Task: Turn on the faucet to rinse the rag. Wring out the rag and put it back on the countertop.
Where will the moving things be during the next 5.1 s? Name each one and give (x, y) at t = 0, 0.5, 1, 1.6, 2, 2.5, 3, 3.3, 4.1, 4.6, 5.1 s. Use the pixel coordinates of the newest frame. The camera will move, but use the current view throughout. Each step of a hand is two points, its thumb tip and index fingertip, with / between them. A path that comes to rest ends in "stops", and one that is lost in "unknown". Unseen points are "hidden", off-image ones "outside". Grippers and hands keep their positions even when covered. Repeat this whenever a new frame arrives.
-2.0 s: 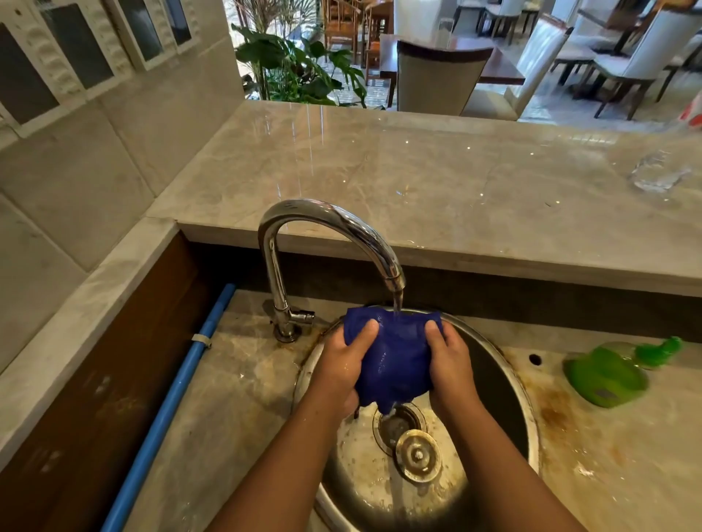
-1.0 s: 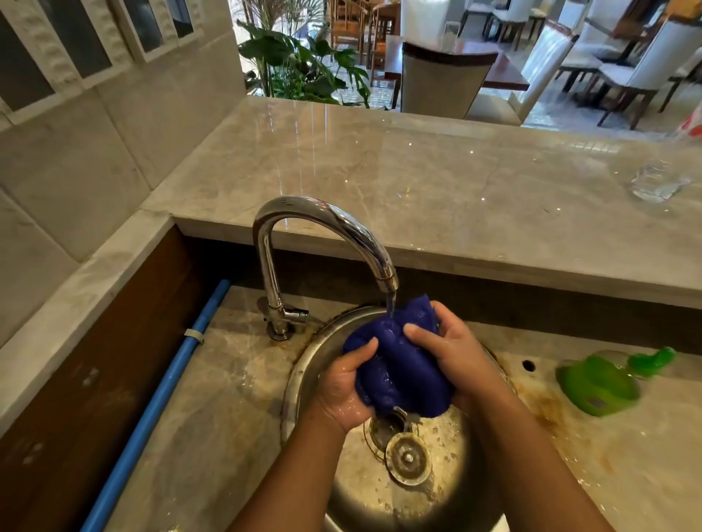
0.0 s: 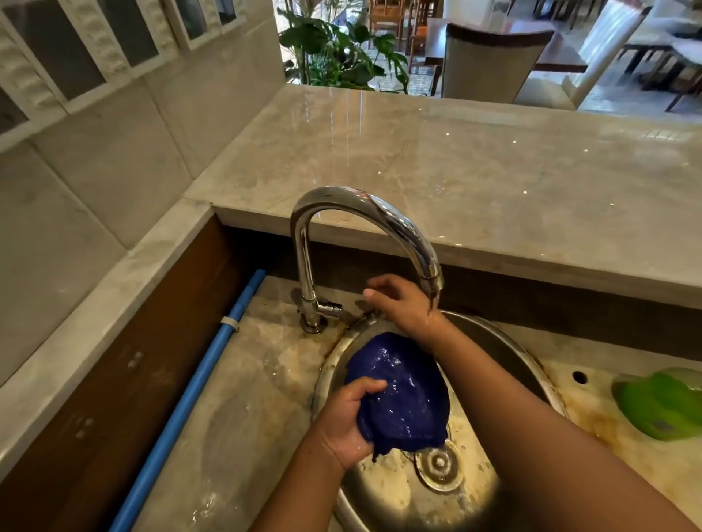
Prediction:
blue rag: (399, 393) (375, 398) (371, 402) (389, 403) (444, 400) (469, 403) (465, 394) (465, 378) (466, 381) (461, 409) (465, 385)
left hand: (394, 390)/(407, 372) (371, 396)/(379, 377) (362, 400)/(374, 379) (381, 401)/(396, 378) (433, 392)/(448, 374) (452, 384)/(454, 368) (430, 378)/(425, 351) (417, 360)/(407, 319) (465, 351)/(474, 340) (463, 357)/(467, 336) (433, 350)/(473, 338)
right hand: (363, 291)/(364, 284) (332, 310)/(330, 311) (338, 297)/(334, 306) (400, 298)/(385, 320) (471, 368)/(445, 371) (519, 381)/(498, 378) (508, 392)/(504, 375) (510, 390)/(536, 334) (504, 392)/(493, 370) (457, 398)/(441, 382) (466, 377)/(446, 360)

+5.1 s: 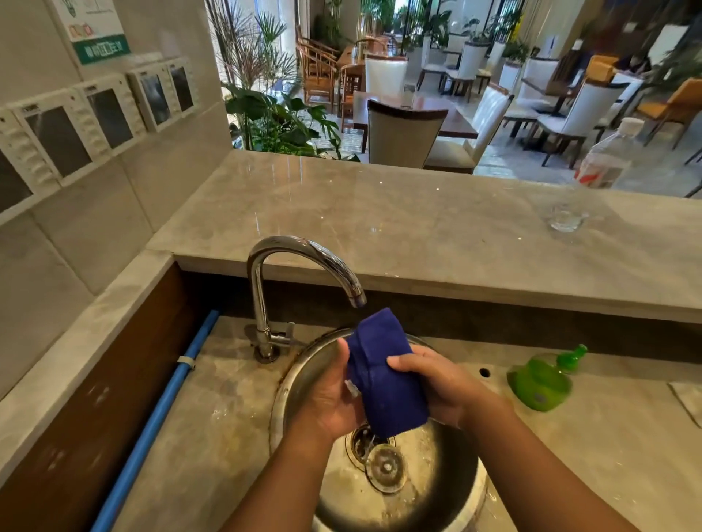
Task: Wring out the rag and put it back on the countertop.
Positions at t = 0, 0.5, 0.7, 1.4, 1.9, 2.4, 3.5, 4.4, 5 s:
blue rag: (385, 373) (401, 387) (417, 348) (403, 361) (376, 359) (369, 376) (391, 375) (379, 369) (375, 367)
left hand: (357, 345)/(391, 341) (410, 335)/(421, 324) (438, 306)/(445, 294) (416, 321)/(416, 324) (389, 322)/(386, 332) (372, 340)/(373, 344) (420, 326)/(426, 331) (397, 329)/(407, 331) (395, 332)/(402, 321)
right hand: (384, 366)/(372, 359) (410, 364)/(378, 365) (426, 333)/(357, 339) (397, 378)/(380, 370) (366, 382)/(374, 397) (356, 390)/(380, 396) (380, 388)/(374, 398) (368, 387)/(382, 386) (366, 396)/(378, 394)

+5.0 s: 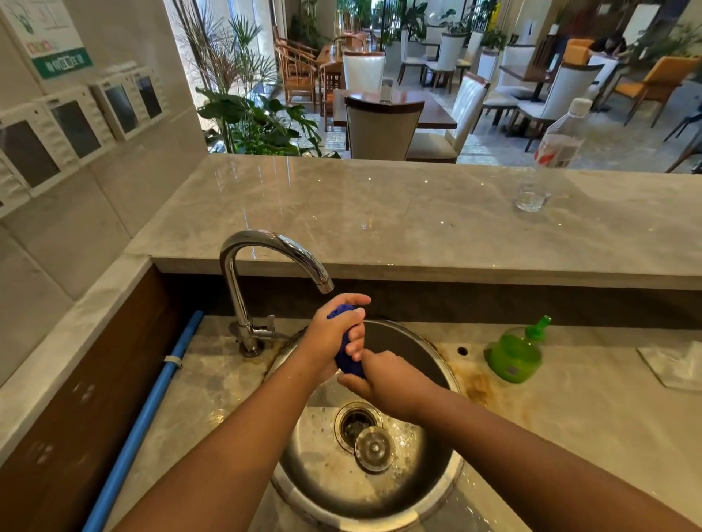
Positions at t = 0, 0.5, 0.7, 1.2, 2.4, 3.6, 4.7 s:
blue rag: (347, 349) (347, 371) (347, 381) (345, 377) (335, 425) (234, 522) (219, 515)
left hand: (363, 314)/(370, 304) (325, 319)/(344, 307) (329, 325)/(342, 318) (336, 372)/(343, 345) (309, 398)/(317, 379) (206, 466)/(215, 478) (214, 531)/(197, 470)
right hand: (339, 376)/(352, 374) (362, 371)/(354, 382) (367, 376)/(339, 389) (365, 367)/(347, 392) (357, 401)/(341, 409) (268, 497)/(276, 450) outside/(245, 480)

